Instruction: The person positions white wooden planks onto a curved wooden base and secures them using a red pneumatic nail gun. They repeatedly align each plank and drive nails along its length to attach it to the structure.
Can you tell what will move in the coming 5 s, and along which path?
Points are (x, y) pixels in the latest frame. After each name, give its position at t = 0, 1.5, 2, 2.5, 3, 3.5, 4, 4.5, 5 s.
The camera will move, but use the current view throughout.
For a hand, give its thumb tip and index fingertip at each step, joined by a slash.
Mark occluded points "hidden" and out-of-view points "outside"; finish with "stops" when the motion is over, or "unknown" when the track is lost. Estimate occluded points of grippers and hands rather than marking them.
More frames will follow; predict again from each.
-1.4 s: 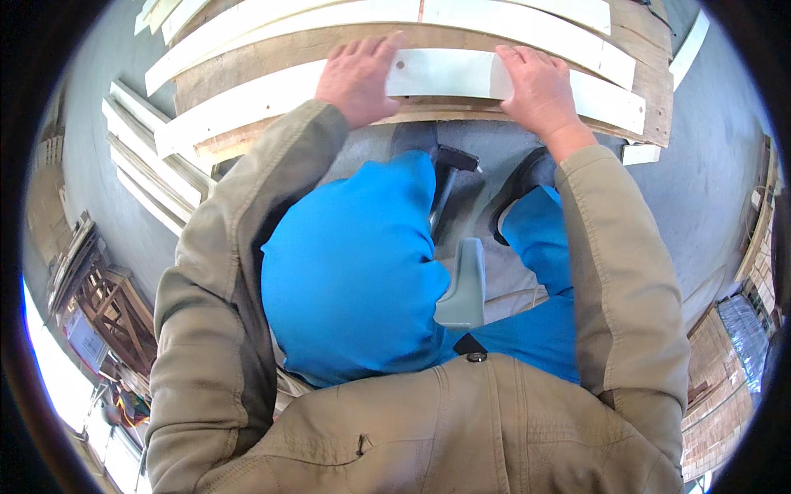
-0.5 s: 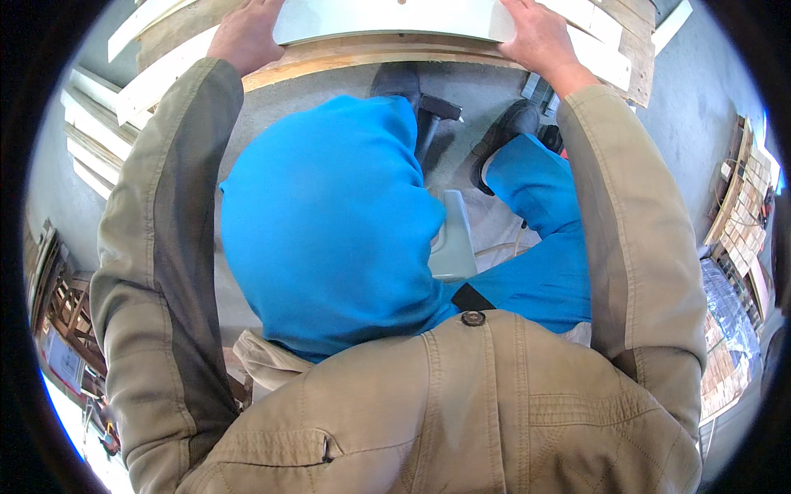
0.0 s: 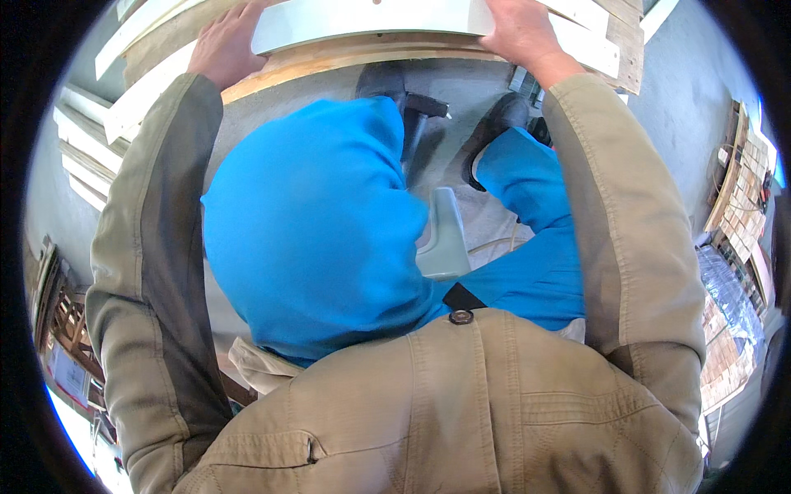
stack of white wooden planks: (368, 16) (362, 6) (357, 7) (356, 6) (354, 6) (351, 5) (347, 5) stops
left hand: (265, 48)/(266, 2) (334, 29)/outside (336, 31)/outside (337, 30)/outside (331, 29)/outside (335, 30)/outside (318, 32)/outside stops
right hand: (488, 31)/outside (559, 226)/(578, 183) (561, 214)/(578, 166) (562, 214)/(578, 166) (564, 213)/(580, 168) (564, 214)/(583, 166) (566, 216)/(586, 169) stops

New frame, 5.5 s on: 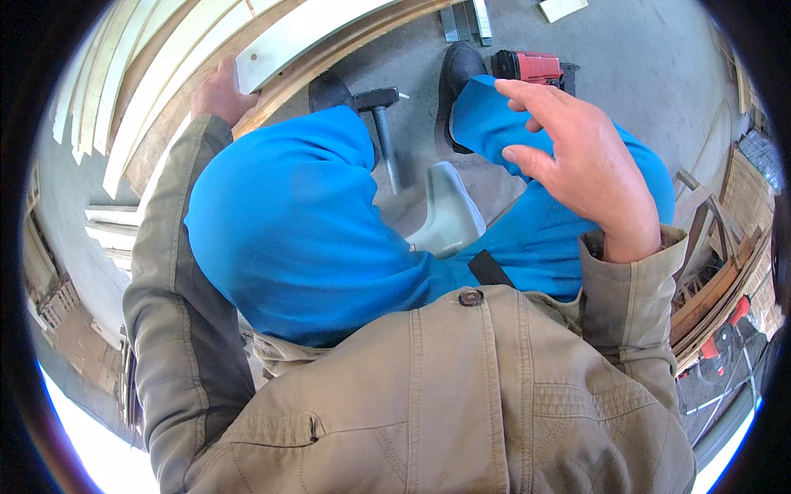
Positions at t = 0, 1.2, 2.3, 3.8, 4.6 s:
stack of white wooden planks: (257, 62) (259, 81) (274, 59) stops
red pneumatic nail gun: (535, 69) (535, 84) (618, 43) (283, 30) (292, 28)
left hand: (252, 93)/(234, 68) (248, 108)/(232, 78) (258, 93)/(244, 65) (265, 77)/(250, 56) (272, 81)/(253, 54)
right hand: (517, 149)/(503, 85) (518, 118)/(535, 112) (620, 84)/(622, 77) (320, 55)/(325, 30) (320, 53)/(328, 29)

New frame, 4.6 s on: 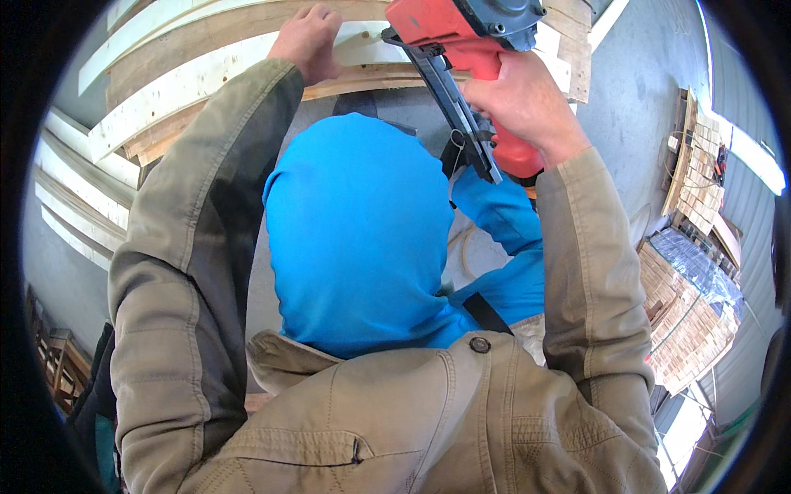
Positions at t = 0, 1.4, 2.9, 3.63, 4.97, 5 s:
stack of white wooden planks: (352, 43) (338, 53) (348, 53) (352, 44) stops
red pneumatic nail gun: (467, 56) (433, 37) (410, 32) (438, 60) (610, 151) (608, 152)
left hand: (329, 64)/(332, 28) (324, 60)/(328, 35) (335, 57)/(353, 29) (330, 53)/(339, 30) (323, 66)/(332, 29) (323, 65)/(331, 29)
right hand: (467, 89)/(468, 71) (435, 77)/(424, 56) (411, 69)/(395, 47) (445, 108)/(445, 95) (608, 179)/(606, 171) (604, 181)/(603, 175)

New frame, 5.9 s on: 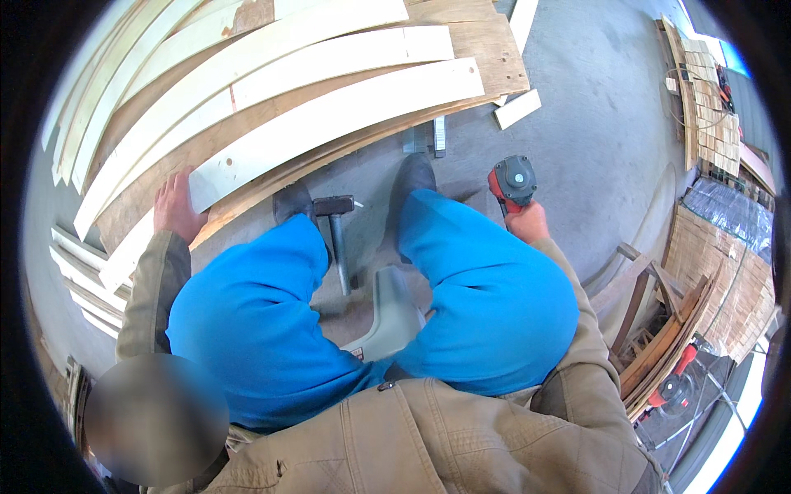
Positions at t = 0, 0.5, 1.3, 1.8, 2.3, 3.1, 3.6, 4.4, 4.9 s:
stack of white wooden planks: (235, 164) (234, 163) (234, 151) (220, 171) (230, 169) (216, 175) (218, 173) (254, 146) (250, 157)
red pneumatic nail gun: (512, 191) (507, 188) (472, 198) (476, 197) (477, 193) stops
left hand: (201, 207)/(190, 166) (198, 209)/(189, 169) (180, 218)/(180, 172) (192, 216)/(182, 172) (202, 207)/(188, 173) (195, 211)/(183, 176) (196, 211)/(182, 175) (193, 212)/(189, 168) (193, 223)/(198, 177)
right hand: (510, 214)/(513, 201) (504, 212)/(515, 194) (466, 215)/(493, 194) (470, 206)/(490, 197) (468, 216)/(499, 192) (467, 211)/(499, 193) (490, 197)/(506, 183) (431, 100)/(405, 68) (442, 99)/(419, 76)

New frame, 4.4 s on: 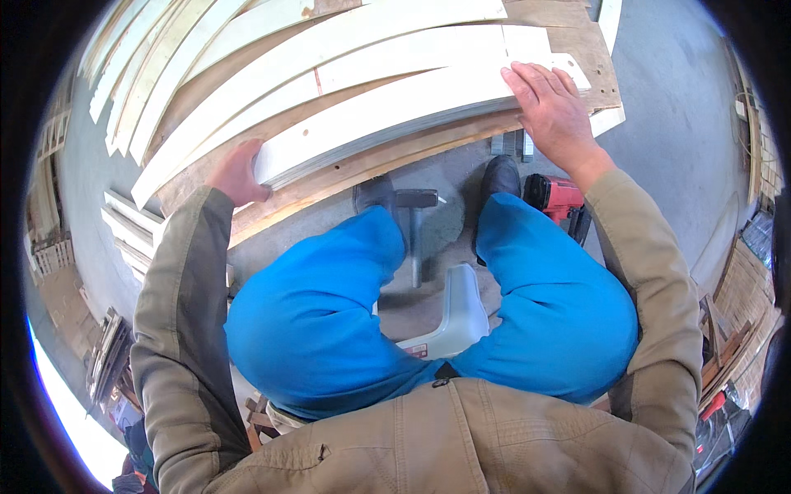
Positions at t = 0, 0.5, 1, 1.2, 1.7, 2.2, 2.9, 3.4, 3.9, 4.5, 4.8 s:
stack of white wooden planks: (340, 133) (336, 145) (333, 145) (333, 143) (335, 142) (352, 135) (369, 139) (370, 141) (360, 151) (345, 147) (359, 142)
left hand: (268, 192)/(265, 148) (267, 203)/(275, 158) (287, 180)/(267, 150) (288, 178)/(268, 150) (284, 179)/(265, 154) (272, 180)/(257, 156) (265, 200)/(258, 168) (266, 199)/(266, 151) (273, 194)/(278, 153) (270, 186)/(269, 150) (269, 191)/(267, 141)
right hand: (527, 106)/(504, 70) (539, 107)/(518, 81) (542, 101)/(516, 73) (536, 105)/(513, 66) (527, 114)/(520, 67) (558, 125)/(584, 83) (551, 121)/(558, 96) (552, 113)/(555, 94) (560, 118)/(559, 104) (553, 113)/(570, 113) (545, 109)/(563, 104)

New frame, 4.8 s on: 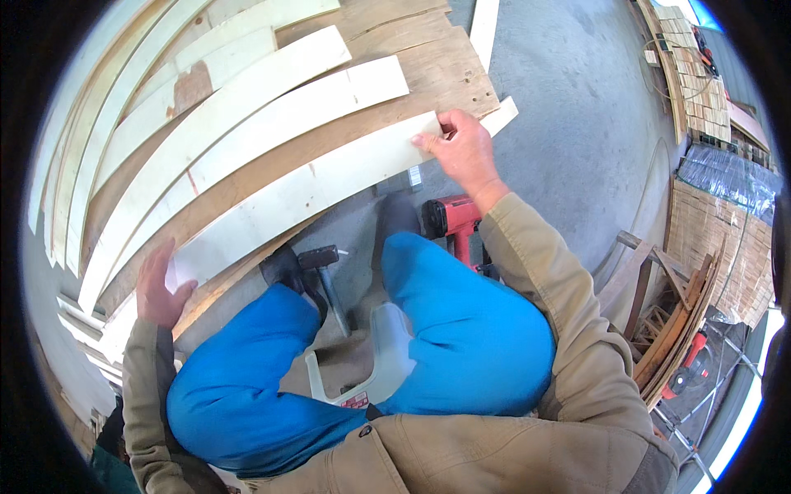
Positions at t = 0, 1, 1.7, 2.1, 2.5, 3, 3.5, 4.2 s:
stack of white wooden planks: (241, 231) (269, 215) (301, 195) (310, 185) (311, 185) (311, 186) (300, 191) (286, 201)
left hand: (185, 287)/(170, 243) (217, 276)/(204, 224) (377, 188)/(376, 129) (376, 186)/(377, 131) (373, 183)/(373, 129) (375, 179)/(375, 131) (380, 183)/(381, 133) (382, 181)/(382, 134)
right hand: (416, 139)/(436, 125) (418, 149)/(431, 139) (413, 148)/(426, 141) (414, 149)/(425, 142) (413, 149)/(426, 141) (419, 146)/(426, 143) (425, 149)/(433, 145) (427, 148)/(434, 145)

